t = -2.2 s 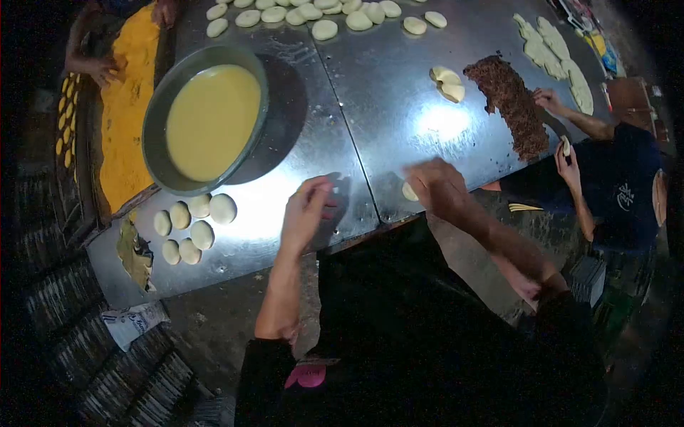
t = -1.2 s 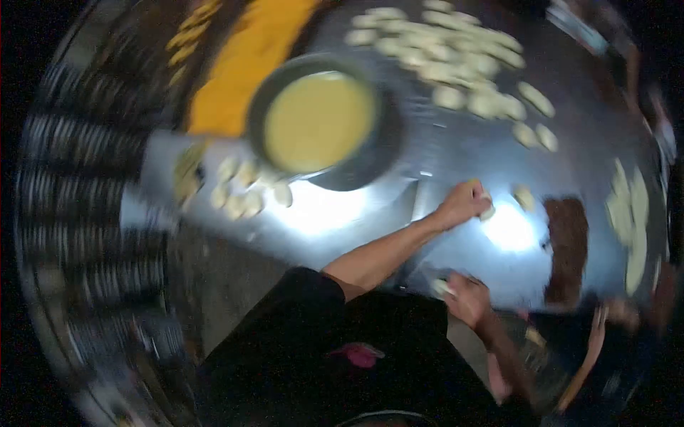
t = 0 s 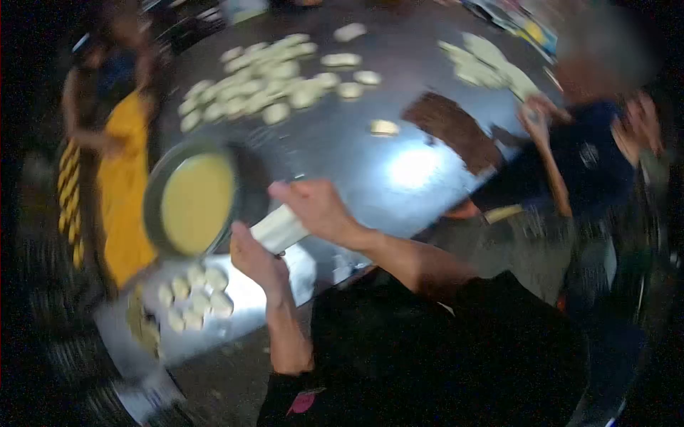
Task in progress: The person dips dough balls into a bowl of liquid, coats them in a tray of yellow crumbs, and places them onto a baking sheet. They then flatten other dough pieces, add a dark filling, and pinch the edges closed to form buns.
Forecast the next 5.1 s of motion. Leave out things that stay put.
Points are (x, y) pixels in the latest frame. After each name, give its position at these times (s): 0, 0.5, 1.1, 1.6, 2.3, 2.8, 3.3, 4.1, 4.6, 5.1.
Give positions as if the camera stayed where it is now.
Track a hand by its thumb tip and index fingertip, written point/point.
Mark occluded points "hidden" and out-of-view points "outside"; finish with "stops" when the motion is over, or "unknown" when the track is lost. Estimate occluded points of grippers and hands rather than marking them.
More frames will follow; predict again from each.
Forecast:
pale dough piece: (278, 228) (322, 207) (351, 201) (298, 219) (341, 202) (392, 167) (364, 172) (298, 220) (280, 206) (255, 219)
left hand: (247, 225)/(256, 217) (322, 200)/(323, 197) (345, 191)/(347, 192) (285, 215)/(293, 207) (336, 198)/(342, 190) (395, 157)/(396, 154) (363, 163)/(364, 158) (303, 230)/(297, 211) (246, 188)/(278, 188) (226, 214)/(253, 210)
right hand: (277, 190)/(291, 209) (476, 177)/(482, 165) (411, 175)/(412, 171) (326, 192)/(319, 186) (379, 174)/(372, 167) (413, 151)/(406, 146) (439, 136)/(437, 125) (310, 241)/(297, 232) (283, 201)/(274, 187) (248, 232)/(245, 226)

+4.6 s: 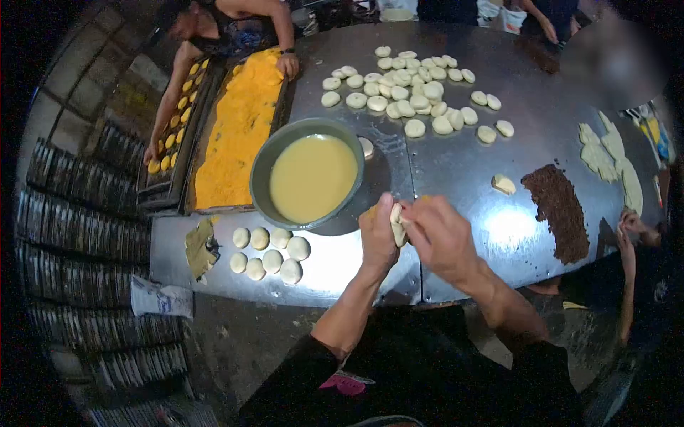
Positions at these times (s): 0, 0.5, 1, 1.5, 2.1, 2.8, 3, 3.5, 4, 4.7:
pale dough piece: (399, 224) (371, 222) (376, 241) (458, 277) (443, 274) (425, 270) (314, 282) (271, 286) stops
pale dough piece: (503, 184) (503, 184) (503, 184) (503, 184) (503, 184) (370, 249) (276, 320) (266, 290) (428, 210) (416, 211)
left hand: (378, 197)/(405, 209) (347, 208)/(372, 215) (355, 222)/(383, 234) (381, 261)/(386, 258) (442, 188)/(442, 184) (371, 242)/(365, 233) (275, 313)/(280, 311) (252, 285)/(261, 284) (402, 220)/(407, 213) (411, 210)/(414, 204)
right hand: (410, 227)/(409, 213) (365, 236)/(365, 231) (368, 265)/(361, 252) (461, 278)/(458, 269) (434, 255)/(438, 233) (419, 269)/(417, 260) (309, 289)/(302, 279) (261, 287)/(261, 279) (427, 232)/(426, 227) (536, 234)/(539, 224)

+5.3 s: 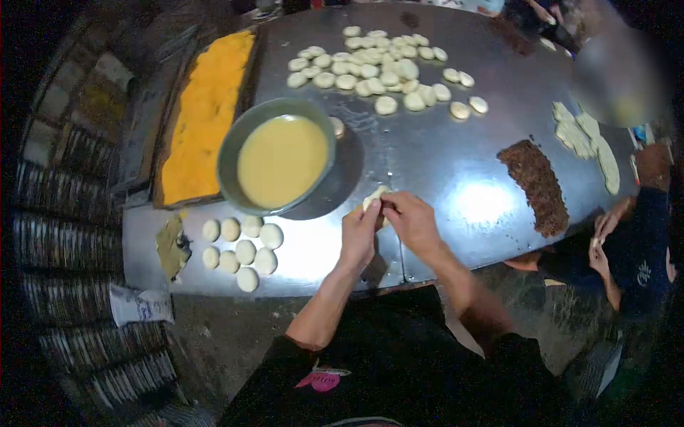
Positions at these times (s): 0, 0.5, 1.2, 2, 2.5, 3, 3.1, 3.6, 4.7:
pale dough piece: (375, 202) (362, 213) (378, 185) hidden hidden (428, 258) (427, 256) (331, 246) hidden
bunch of dough buns: hidden hidden hidden hidden (403, 94) (403, 94) (403, 94) (403, 94) (413, 81)
left hand: (373, 201)/(381, 199) (362, 213)/(362, 199) (360, 160)/(386, 176) (404, 243)/(406, 240) (334, 242)/(338, 238) (335, 242)/(339, 238) (335, 243)/(340, 238) (322, 244)/(323, 237) (403, 67)/(384, 68)
right hand: (394, 210)/(391, 192) (371, 205)/(369, 195) (391, 195)/(389, 179) (435, 257)/(428, 253) (400, 233)/(400, 209) (411, 232)/(411, 208) (418, 247)/(416, 223) (356, 279)/(348, 269) (425, 77)/(430, 74)

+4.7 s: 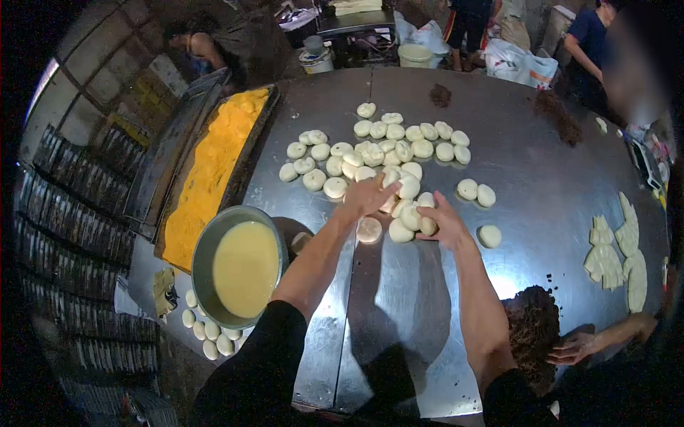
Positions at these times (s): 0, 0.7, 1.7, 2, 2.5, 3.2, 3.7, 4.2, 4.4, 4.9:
bunch of dough buns: (406, 205) (339, 248) (227, 255) hidden hidden hidden hidden hidden hidden hidden
round dough bun: (301, 243) hidden (305, 250) (308, 248) (405, 195) (411, 209) (232, 262) hidden hidden hidden
small bunch of dough buns: hidden hidden (341, 249) (444, 230) (494, 214) (438, 239) (247, 262) (256, 264) (256, 264) hidden
left hand: (396, 185)/(380, 176) (334, 216)/(328, 197) (294, 238)/(295, 225) (306, 244)/(307, 241) (408, 194)/(411, 184) (422, 220)/(418, 210) (211, 264)/(223, 254) (192, 240)/(202, 226) (215, 199)/(226, 191) (291, 153)/(295, 156)
right hand: (417, 207)/(436, 191) (346, 254)/(357, 213) (337, 260)/(337, 243) (437, 231)/(449, 217) (500, 206)/(497, 203) (443, 246)/(440, 217) (228, 269)/(238, 247) (309, 239)/(326, 226) (377, 200)/(386, 198) (334, 172)/(349, 170)

